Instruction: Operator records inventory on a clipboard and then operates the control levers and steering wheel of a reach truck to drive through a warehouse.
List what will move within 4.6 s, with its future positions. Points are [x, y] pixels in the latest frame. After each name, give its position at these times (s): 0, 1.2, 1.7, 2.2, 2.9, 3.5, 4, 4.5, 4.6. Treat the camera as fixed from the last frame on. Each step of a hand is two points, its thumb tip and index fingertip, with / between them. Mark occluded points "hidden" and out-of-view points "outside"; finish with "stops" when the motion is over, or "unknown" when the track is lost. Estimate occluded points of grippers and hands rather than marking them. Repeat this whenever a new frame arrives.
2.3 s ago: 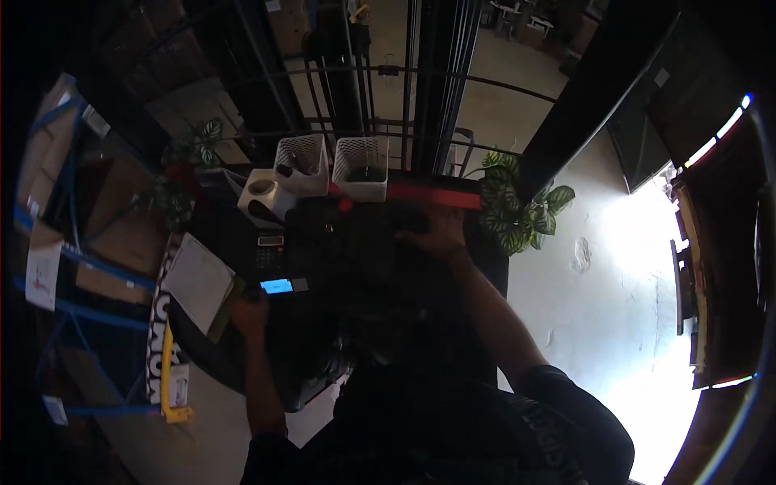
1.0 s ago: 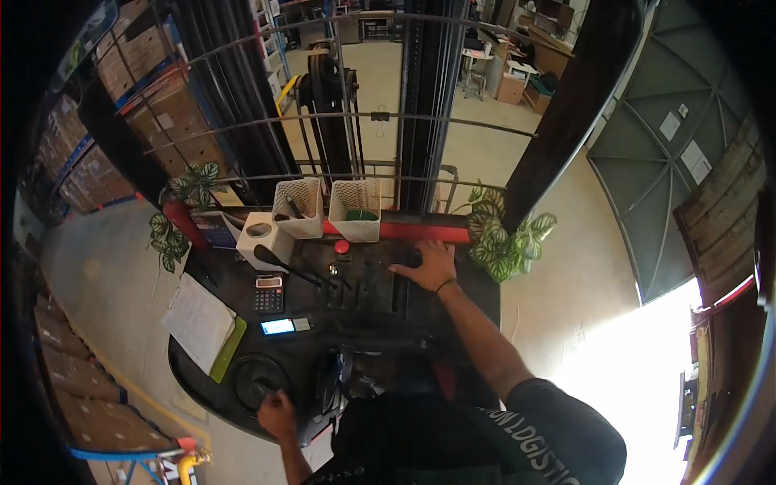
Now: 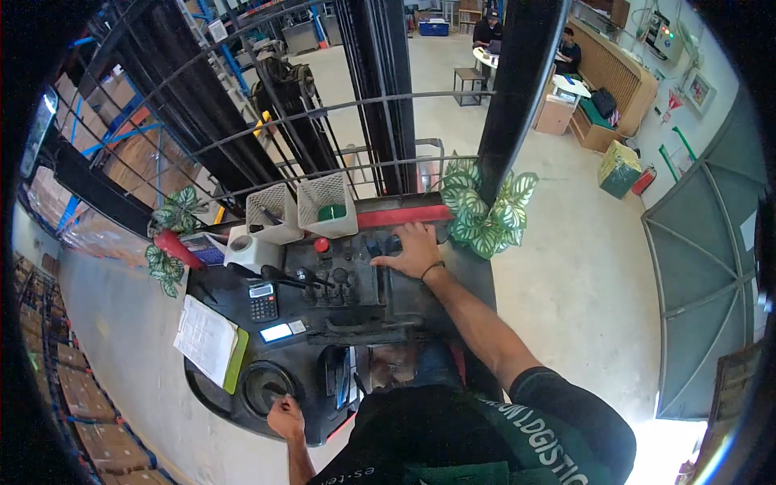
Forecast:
black steering wheel with blue knob: [269, 389] [287, 344] [283, 322] [271, 300] [258, 279] [176, 271] [190, 270] [196, 276] [197, 283]
short black travel control lever: [393, 245] [385, 177] [375, 162] [365, 146] [339, 138] [251, 145] [278, 142] [287, 145] [288, 145]
left hand: [288, 395]/[288, 402] [298, 297]/[295, 305] [312, 311]/[310, 321] [266, 251]/[260, 261] [227, 262]/[225, 274] [176, 231]/[176, 239] [170, 233]/[174, 243] [204, 225]/[208, 236] [198, 228]/[202, 238]
right hand: [374, 264]/[398, 233] [374, 193]/[385, 170] [365, 178]/[371, 157] [354, 159]/[361, 147] [330, 153]/[335, 135] [244, 159]/[249, 143] [270, 153]/[275, 141] [278, 153]/[284, 142] [279, 154]/[287, 144]

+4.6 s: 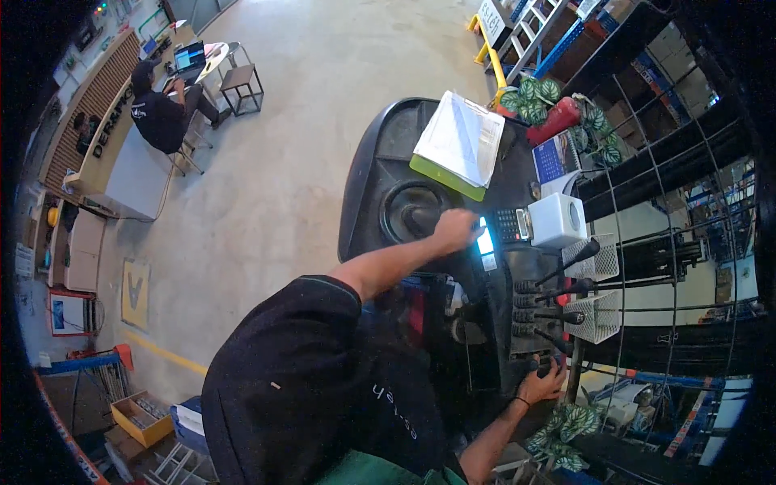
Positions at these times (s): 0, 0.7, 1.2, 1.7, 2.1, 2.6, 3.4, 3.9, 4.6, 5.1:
black steering wheel with blue knob: [415, 216] [354, 232] [320, 250] [263, 246] [258, 241] [231, 252] [144, 249] [145, 237] [136, 231] [140, 223]
short black travel control lever: [543, 365] [509, 396] [492, 410] [441, 415] [426, 419] [404, 430] [307, 455] [285, 437] [262, 422] [269, 425]
left hand: [484, 230]/[473, 228] [429, 237]/[419, 233] [334, 197]/[332, 198] [262, 206]/[261, 206] [300, 258]/[298, 256] [252, 214]/[252, 215] [137, 209]/[142, 211] [141, 193]/[145, 192] [129, 244]/[131, 243] [136, 255]/[134, 254]
right hand: [536, 354]/[551, 359] [508, 395]/[520, 387] [482, 407]/[512, 402] [436, 406]/[455, 407] [418, 412]/[435, 410] [397, 433]/[413, 422] [300, 447]/[313, 447] [275, 431]/[296, 434] [248, 407]/[280, 421] [253, 406]/[295, 433]

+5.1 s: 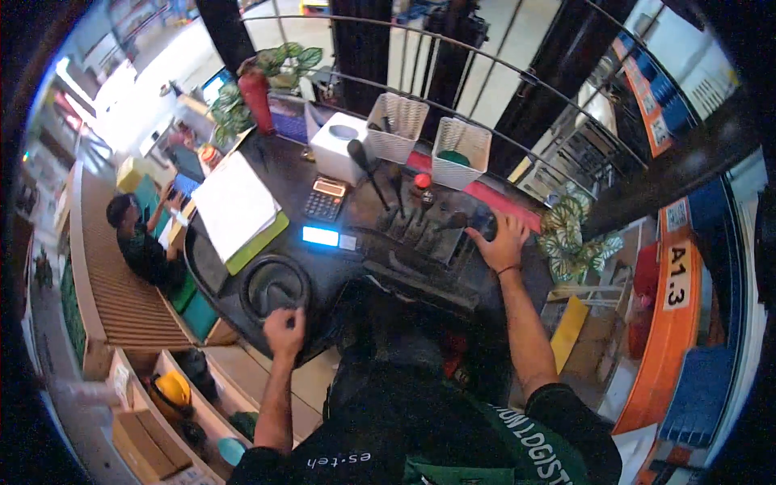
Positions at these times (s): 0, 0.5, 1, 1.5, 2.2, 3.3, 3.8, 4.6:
black steering wheel with blue knob: [275, 289] [279, 288] [282, 297] [286, 285] [284, 270] [288, 227] [286, 232] [291, 250]
short black travel control lever: [486, 227] [491, 224] [496, 231] [503, 222] [501, 208] [489, 171] [491, 172] [496, 195]
left hand: [299, 310]/[295, 317] [273, 307]/[271, 312] [263, 304]/[262, 309] [275, 295]/[275, 297] [267, 277]/[265, 282] [313, 170]/[306, 177] [263, 230]/[259, 238] [319, 189]/[312, 199]
right hand: [469, 230]/[496, 208] [472, 228]/[494, 208] [479, 239]/[502, 216] [486, 228]/[513, 206] [479, 217]/[505, 197] [471, 179]/[489, 153] [473, 177]/[494, 157] [479, 204]/[494, 176]

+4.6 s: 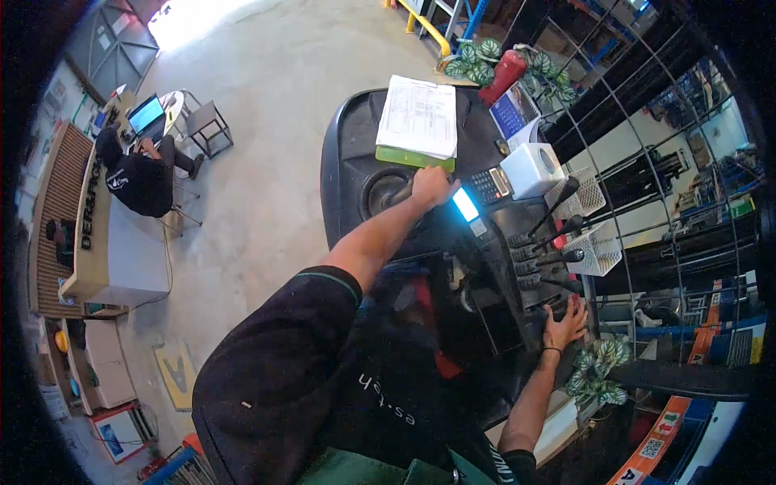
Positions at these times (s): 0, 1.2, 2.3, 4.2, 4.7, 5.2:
black steering wheel with blue knob: [394, 201] [393, 220] [378, 206] [336, 238] [337, 224] [339, 214]
short black travel control lever: [559, 310] [559, 331] [550, 320] [532, 355] [531, 351] [544, 341]
left hand: [459, 183]/[446, 184] [454, 207]/[442, 203] [437, 236]/[425, 226] [406, 256]/[394, 257] [411, 215]/[398, 214] [410, 235]/[397, 235]
right hand: [544, 305]/[570, 296] [552, 328]/[566, 318] [538, 317]/[556, 309] [521, 353]/[537, 344] [520, 348]/[536, 338] [534, 344]/[547, 330]

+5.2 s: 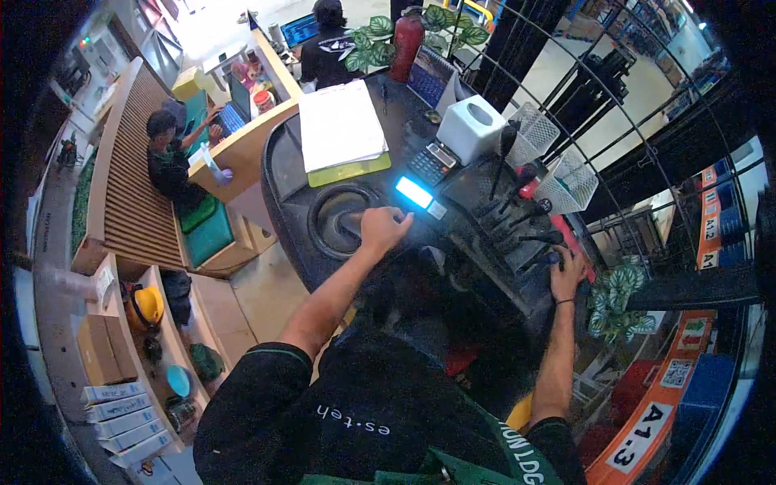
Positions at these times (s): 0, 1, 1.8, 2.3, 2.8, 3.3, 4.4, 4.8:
black steering wheel with blue knob: [346, 222] [339, 227] [340, 219] [337, 216] [342, 225] [344, 223] [348, 212] [358, 201]
left hand: [412, 215]/[401, 219] [316, 204]/[309, 210] [341, 161]/[334, 168] [323, 199]/[316, 204] [381, 178]/[373, 181] [387, 175]/[379, 177] [344, 160]/[337, 162] [396, 168]/[385, 140]
right hand: [550, 263]/[555, 247] [528, 273]/[549, 256] [531, 256]/[553, 250] [531, 252]/[553, 248] [532, 258]/[553, 254] [532, 256]/[553, 253] [547, 252]/[554, 241] [538, 247]/[553, 233]

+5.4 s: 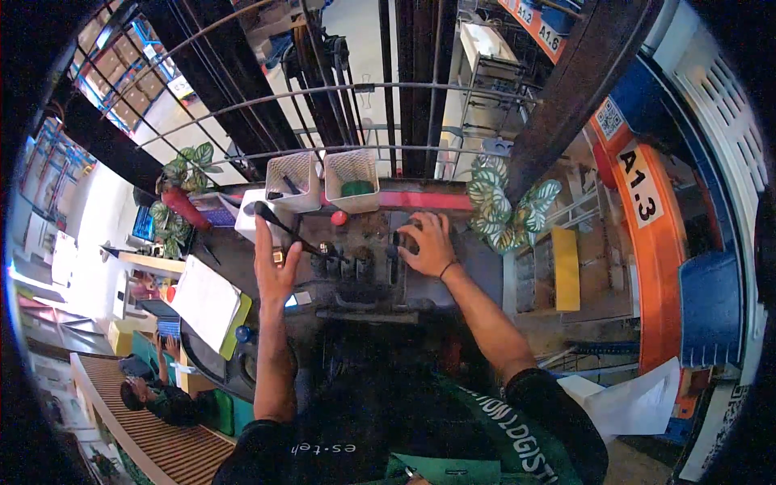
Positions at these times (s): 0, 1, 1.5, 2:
short black travel control lever: [410, 239] [398, 271] stops
left hand: [299, 244]/[261, 215] [352, 335]/[349, 340] [348, 347]/[354, 350] [353, 337]/[348, 336]
right hand: [401, 250]/[403, 229] [373, 263]/[357, 239] [380, 254]/[359, 242] [397, 244]/[393, 236]

